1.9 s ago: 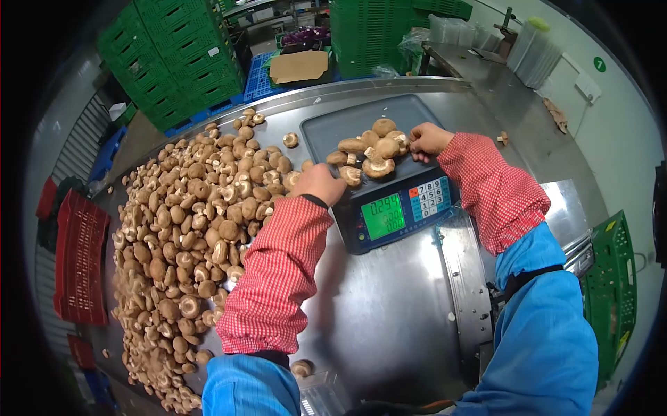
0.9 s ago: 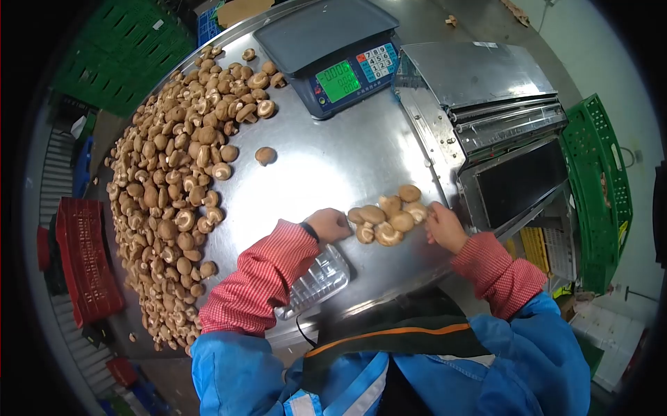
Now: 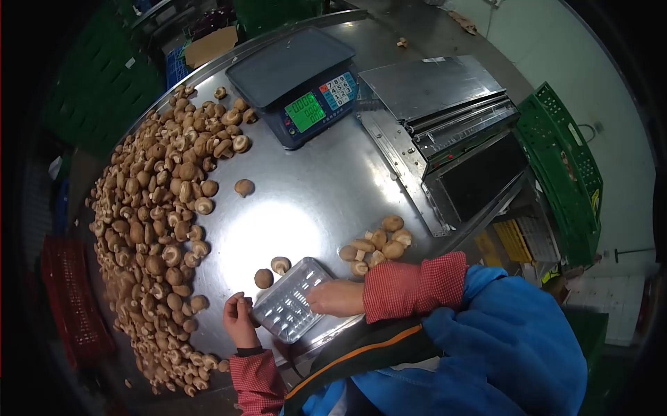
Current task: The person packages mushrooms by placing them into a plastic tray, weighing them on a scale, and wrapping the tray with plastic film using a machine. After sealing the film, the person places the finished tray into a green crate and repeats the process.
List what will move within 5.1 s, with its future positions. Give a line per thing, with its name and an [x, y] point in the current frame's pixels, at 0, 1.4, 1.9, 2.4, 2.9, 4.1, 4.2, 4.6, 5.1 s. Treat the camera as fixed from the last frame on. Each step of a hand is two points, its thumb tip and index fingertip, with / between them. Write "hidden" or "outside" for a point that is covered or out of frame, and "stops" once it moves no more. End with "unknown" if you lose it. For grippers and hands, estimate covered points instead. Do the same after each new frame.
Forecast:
clear plastic tray of mushrooms: hidden [200, 216] [238, 213] [251, 128] [281, 63] [268, 69] [271, 68] [271, 71] [260, 81]
brown shiitake mushroom: hidden hidden hidden hidden hidden [251, 53] [251, 53] [251, 53] [225, 62]
left hand: [241, 297]/[242, 294] [213, 231]/[176, 229] [195, 245]/[174, 249] [240, 117]/[227, 117] [269, 54]/[260, 52] [245, 112]/[249, 110] [238, 116]/[242, 114] [240, 100]/[237, 97] [267, 95]/[257, 85]
right hand: [322, 311]/[322, 309] [204, 198]/[204, 199] [242, 193]/[238, 198] [267, 109]/[269, 118] [302, 74]/[307, 78] [271, 52]/[277, 53] [282, 44]/[286, 45] [262, 43]/[267, 36] [231, 65]/[230, 58]

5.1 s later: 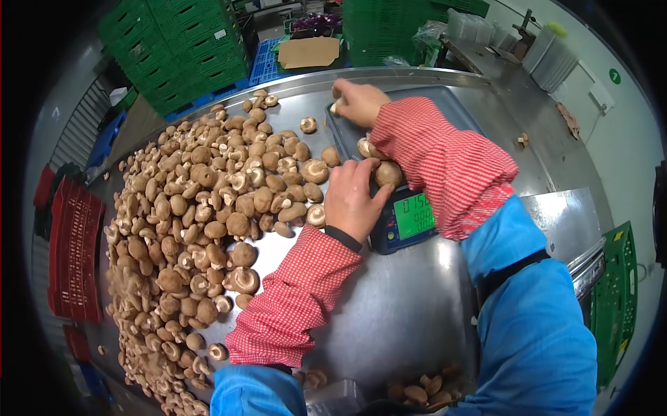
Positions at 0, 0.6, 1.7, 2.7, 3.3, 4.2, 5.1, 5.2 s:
clear plastic tray of mushrooms: [379, 158] [401, 141] [409, 144] [425, 344] stops
left hand: [384, 186]/[375, 165] [378, 165]/[374, 146] [370, 161]/[353, 158] [372, 352]/[366, 347] [263, 397]/[264, 394] outside outside outside/[277, 414]
right hand: [339, 105]/[341, 92] [420, 106]/[414, 97] [453, 151]/[454, 152] [454, 364]/[454, 357] outside outside outside outside

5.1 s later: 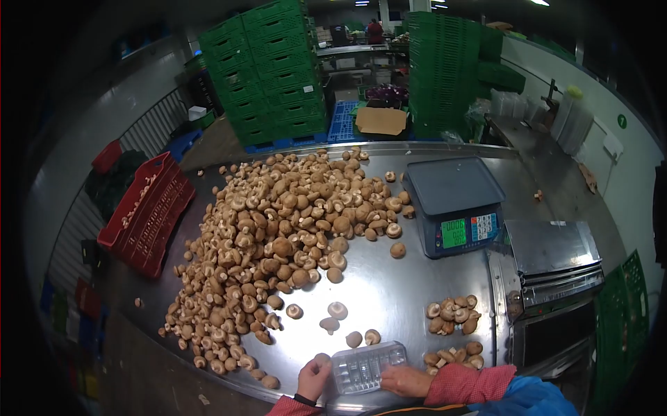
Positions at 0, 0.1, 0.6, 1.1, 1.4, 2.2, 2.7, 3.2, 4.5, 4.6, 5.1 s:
clear plastic tray of mushrooms: hidden hidden hidden [365, 316] [360, 258] [342, 273] [380, 261] [444, 185] stops
brown shiitake mushroom: [397, 251] [397, 251] [397, 251] [397, 251] [397, 251] [397, 251] [397, 251] [397, 251] [411, 213] [436, 180] [436, 180]
left hand: [329, 365]/[328, 366] [330, 366]/[329, 366] [324, 366]/[320, 365] [317, 325]/[305, 312] [311, 303]/[284, 271] [330, 274]/[314, 268] [374, 250]/[363, 247] [443, 177]/[428, 173] [374, 258]/[374, 253] [382, 253]/[382, 248] [433, 213]/[428, 211]
right hand: [387, 389]/[386, 385] [386, 388]/[385, 384] [375, 387]/[376, 383] [367, 300]/[365, 295] [368, 245]/[368, 240] [362, 260]/[352, 264] [402, 243]/[387, 248] [462, 174]/[456, 188] [414, 220]/[418, 212] [433, 190]/[441, 181] [462, 166]/[464, 164]

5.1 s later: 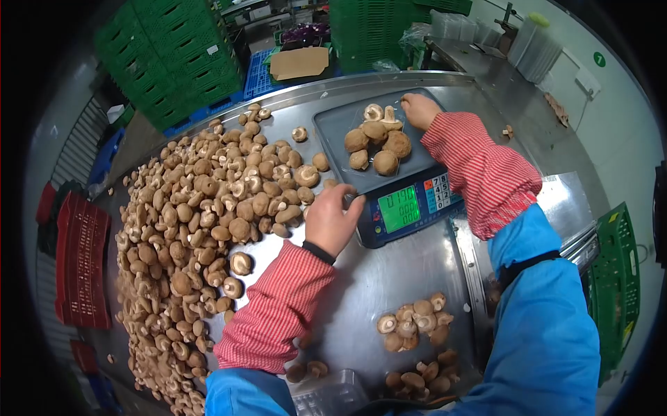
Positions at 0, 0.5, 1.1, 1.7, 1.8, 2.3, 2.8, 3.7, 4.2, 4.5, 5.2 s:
clear plastic tray of mushrooms: [377, 140] [384, 149] [388, 247] [393, 282] [395, 283] [397, 278] [394, 281] [386, 287] [377, 290] stops
left hand: [358, 199]/[350, 194] [355, 168]/[339, 173] [346, 260]/[336, 265] [357, 271]/[348, 253] [372, 267]/[366, 246] [378, 269]/[375, 250] [375, 267]/[373, 250] [322, 284]/[328, 271] [238, 394]/[243, 388] [247, 402]/[250, 397] [272, 407]/[272, 400]
right hand: [400, 105]/[403, 102] [421, 137]/[422, 140] [439, 237]/[437, 244] [423, 285]/[429, 279] [413, 298]/[419, 288] [402, 305]/[406, 291] [402, 309]/[398, 289] [396, 317]/[397, 301] outside outside outside

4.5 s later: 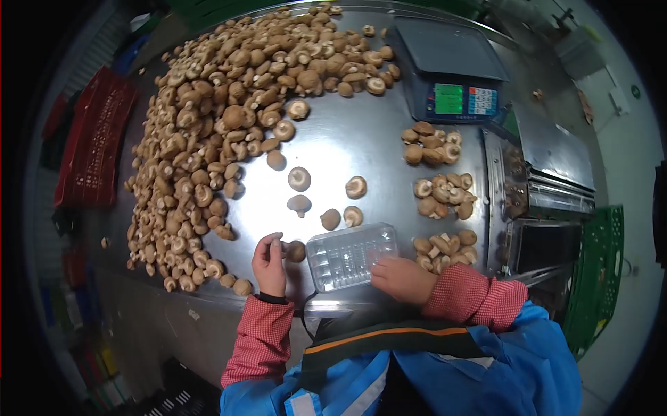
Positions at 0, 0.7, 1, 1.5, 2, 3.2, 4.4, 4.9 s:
clear plastic tray of mushrooms: hidden hidden hidden [341, 218] [291, 134] [318, 139] [441, 49] [441, 49]
left hand: [276, 241]/[281, 236] [301, 251]/[302, 245] [291, 256]/[295, 258] [277, 224]/[271, 212] [260, 162]/[216, 140] [302, 122]/[284, 117] [344, 37]/[343, 35] [335, 93]/[339, 93]
right hand: [385, 287]/[384, 283] [380, 283]/[382, 279] [376, 279]/[381, 276] [329, 186]/[325, 177] [298, 113]/[294, 111] [339, 118]/[326, 122] [388, 81]/[388, 76] [446, 33]/[452, 29]

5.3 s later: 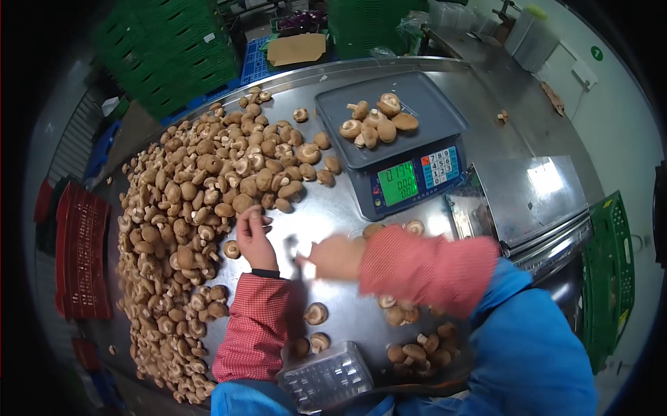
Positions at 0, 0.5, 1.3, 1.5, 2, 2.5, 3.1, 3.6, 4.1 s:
clear plastic tray of mushrooms: [377, 122] [377, 122] [377, 122] [381, 120] [430, 119] [534, 179] [542, 198] stops
clear plastic wrapping film: hidden hidden hidden hidden hidden [513, 250] [513, 250] [514, 251] [510, 179]
brown shiitake mushroom: [304, 261] [328, 243] [378, 116] hidden hidden hidden hidden hidden hidden
left hand: [254, 213]/[260, 210] [261, 225]/[266, 222] [353, 150]/[340, 150] [358, 144]/[341, 145] [397, 139]/[382, 144] [506, 188]/[496, 191] [535, 226]/[526, 219] [539, 266]/[544, 260] [538, 143]/[535, 141]
right hand: [320, 266]/[316, 257] [325, 248]/[335, 232] [409, 101]/[411, 100] [414, 113]/[414, 110] [469, 121]/[467, 120] [553, 185]/[554, 187] [578, 210]/[576, 201] [585, 237]/[584, 236] [582, 146]/[581, 149]

